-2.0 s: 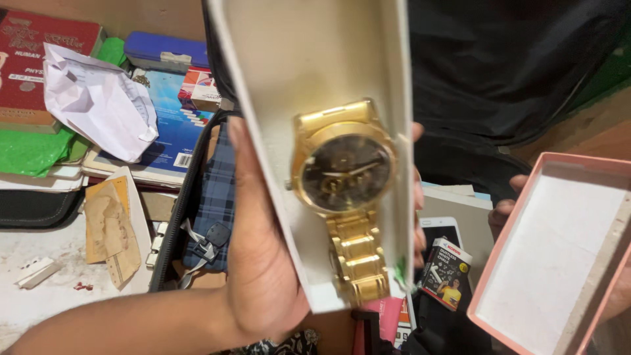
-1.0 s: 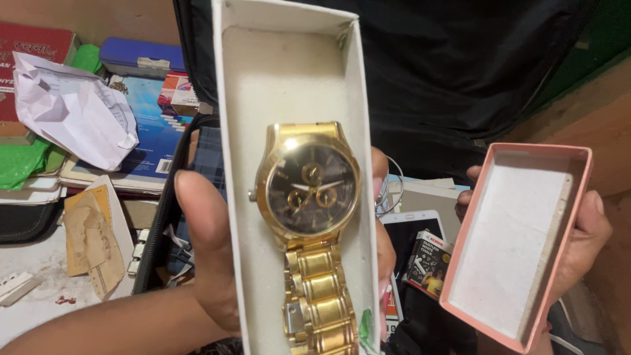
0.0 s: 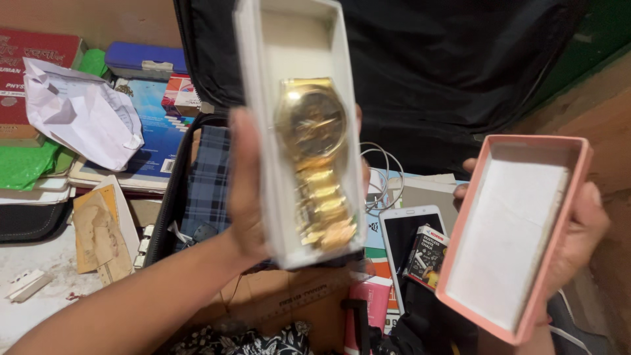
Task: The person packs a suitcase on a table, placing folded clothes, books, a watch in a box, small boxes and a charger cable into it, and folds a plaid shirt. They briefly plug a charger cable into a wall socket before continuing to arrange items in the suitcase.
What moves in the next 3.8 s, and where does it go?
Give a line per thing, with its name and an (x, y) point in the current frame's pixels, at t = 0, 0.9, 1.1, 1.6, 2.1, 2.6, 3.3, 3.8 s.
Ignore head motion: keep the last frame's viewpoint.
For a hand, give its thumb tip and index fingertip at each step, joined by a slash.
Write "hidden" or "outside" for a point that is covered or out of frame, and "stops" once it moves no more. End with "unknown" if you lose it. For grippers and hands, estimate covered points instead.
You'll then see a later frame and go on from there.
white watch box tray: (301, 133) (359, 200) hidden hidden hidden hidden hidden hidden
pink watch box lid: (513, 237) (376, 199) (372, 190) (351, 165) (358, 158) (337, 149) (176, 92) (182, 64)
left hand: (233, 122)/(340, 132) (366, 183)/(371, 154) (357, 171)/(371, 148) (334, 144)/(370, 150) (354, 140)/(371, 123) (345, 138)/(348, 131) (178, 89)/(137, 64) (207, 76)/(161, 65)
right hand: (589, 186)/(503, 166) (386, 159)/(395, 136) (406, 151)/(408, 128) (335, 191)/(370, 129) (372, 206)/(442, 127) (363, 193)/(372, 144) (318, 197)/(318, 176) (359, 201)/(367, 195)

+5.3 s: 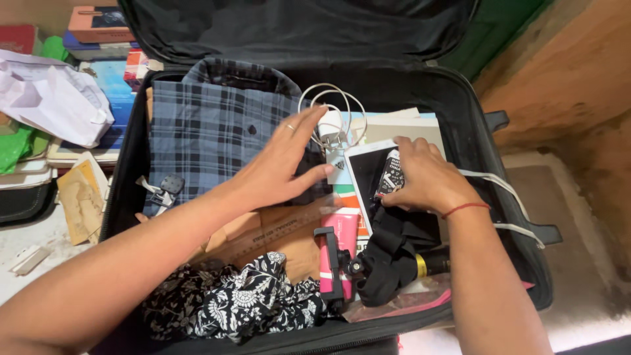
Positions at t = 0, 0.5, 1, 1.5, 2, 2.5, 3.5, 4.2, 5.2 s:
small black chalk box: (392, 176) (329, 147) (331, 153) (352, 157) (336, 163) (306, 143) (10, 115) (90, 47) (72, 36)
left hand: (329, 171)/(324, 105) (346, 192)/(361, 158) (345, 188)/(332, 144) (346, 186)/(353, 134) (362, 175)/(363, 121) (332, 142)/(321, 104) (54, 129)/(20, 78) (109, 55)/(83, 36) (229, 81)/(203, 3)
right hand: (383, 200)/(398, 135) (320, 180)/(333, 119) (349, 156)/(352, 129) (343, 162)/(360, 149) (387, 121)/(386, 97) (341, 167)/(351, 106) (58, 119)/(59, 77) (102, 117)/(116, 101) (128, 161)/(131, 144)

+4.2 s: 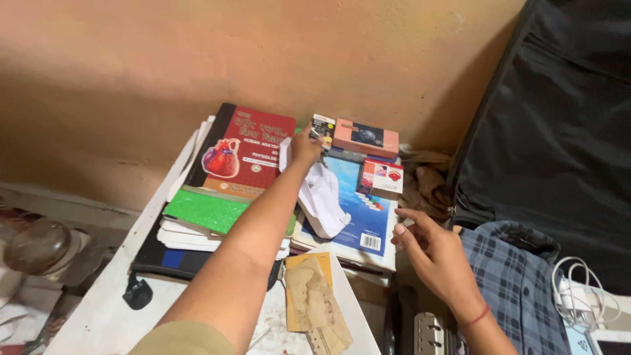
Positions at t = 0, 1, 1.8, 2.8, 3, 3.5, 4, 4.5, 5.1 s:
small black chalk box: (321, 131) (339, 132) stops
white tablet: (613, 345) (613, 345) (613, 345) outside outside outside outside outside outside
left hand: (323, 137)/(311, 118) (562, 256)/(576, 193) (587, 307)/(626, 284) (575, 295)/(600, 283) (571, 289)/(596, 276) (588, 292)/(607, 277) (597, 293)/(613, 279) (615, 300)/(615, 281) outside/(624, 249)
right hand: (398, 230)/(398, 213) (390, 269)/(387, 250) outside outside outside outside outside outside outside

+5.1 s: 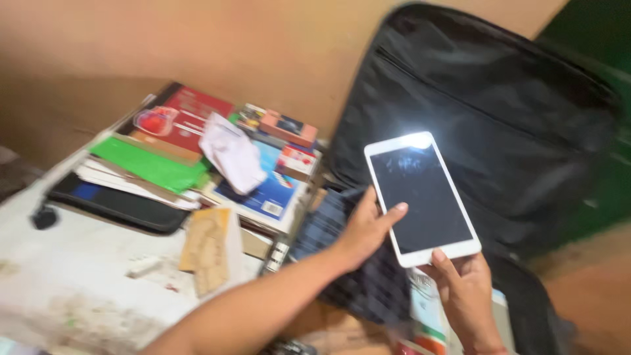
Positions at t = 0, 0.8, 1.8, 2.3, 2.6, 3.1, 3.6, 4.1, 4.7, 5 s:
white tablet: (421, 199) (239, 157) (272, 175) (271, 167) stops
white charger with cable: (432, 258) (432, 258) (432, 258) (432, 258) (432, 258) (432, 258) (432, 258) (432, 258) (440, 267) (449, 251)
left hand: (401, 201)/(401, 186) (242, 149)/(232, 140) (271, 166)/(263, 148) (308, 140)/(310, 129) (418, 185)/(434, 141) (406, 284)/(428, 269) (413, 288)/(432, 267) (413, 286)/(423, 257) (421, 286)/(429, 253) (433, 268)/(429, 237)
right hand: (436, 250)/(440, 229) (273, 215)/(279, 209) (277, 216)/(283, 216) (287, 220)/(297, 201) (389, 250)/(391, 235) (473, 315)/(479, 305) (421, 292)/(442, 254) (421, 288)/(436, 253) (438, 282)/(450, 258) (450, 279)/(461, 248)

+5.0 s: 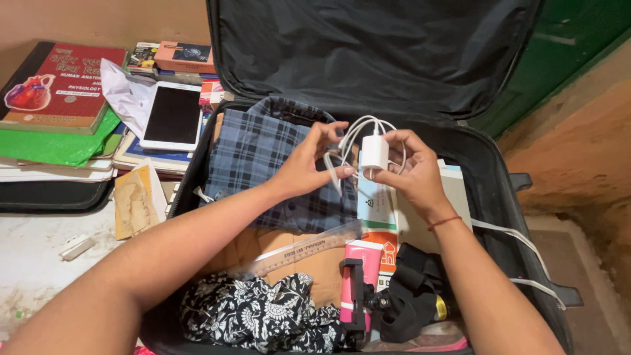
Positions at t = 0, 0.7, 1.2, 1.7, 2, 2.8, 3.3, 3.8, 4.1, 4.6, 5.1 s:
white charger with cable: (367, 150) (440, 90) (395, 144) (284, 67) outside hidden hidden hidden hidden hidden hidden
left hand: (351, 173)/(343, 141) (270, 67)/(281, 65) (290, 89)/(294, 92) outside outside unknown
right hand: (372, 178)/(378, 142) outside/(607, 102) (465, 149)/(495, 109) (578, 8)/outside unknown

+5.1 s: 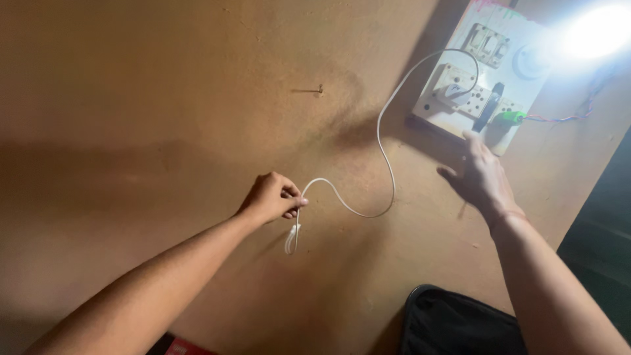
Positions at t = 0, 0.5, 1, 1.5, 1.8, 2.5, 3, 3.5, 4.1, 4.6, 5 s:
white charger with cable: (388, 168) (372, 205) (360, 274) outside stops
left hand: (304, 202)/(299, 204) (284, 262)/(282, 260) (314, 330)/(310, 304) outside outside outside outside outside outside outside outside
right hand: (439, 167)/(465, 130) (447, 354)/(449, 335) outside outside outside outside outside outside outside outside outside

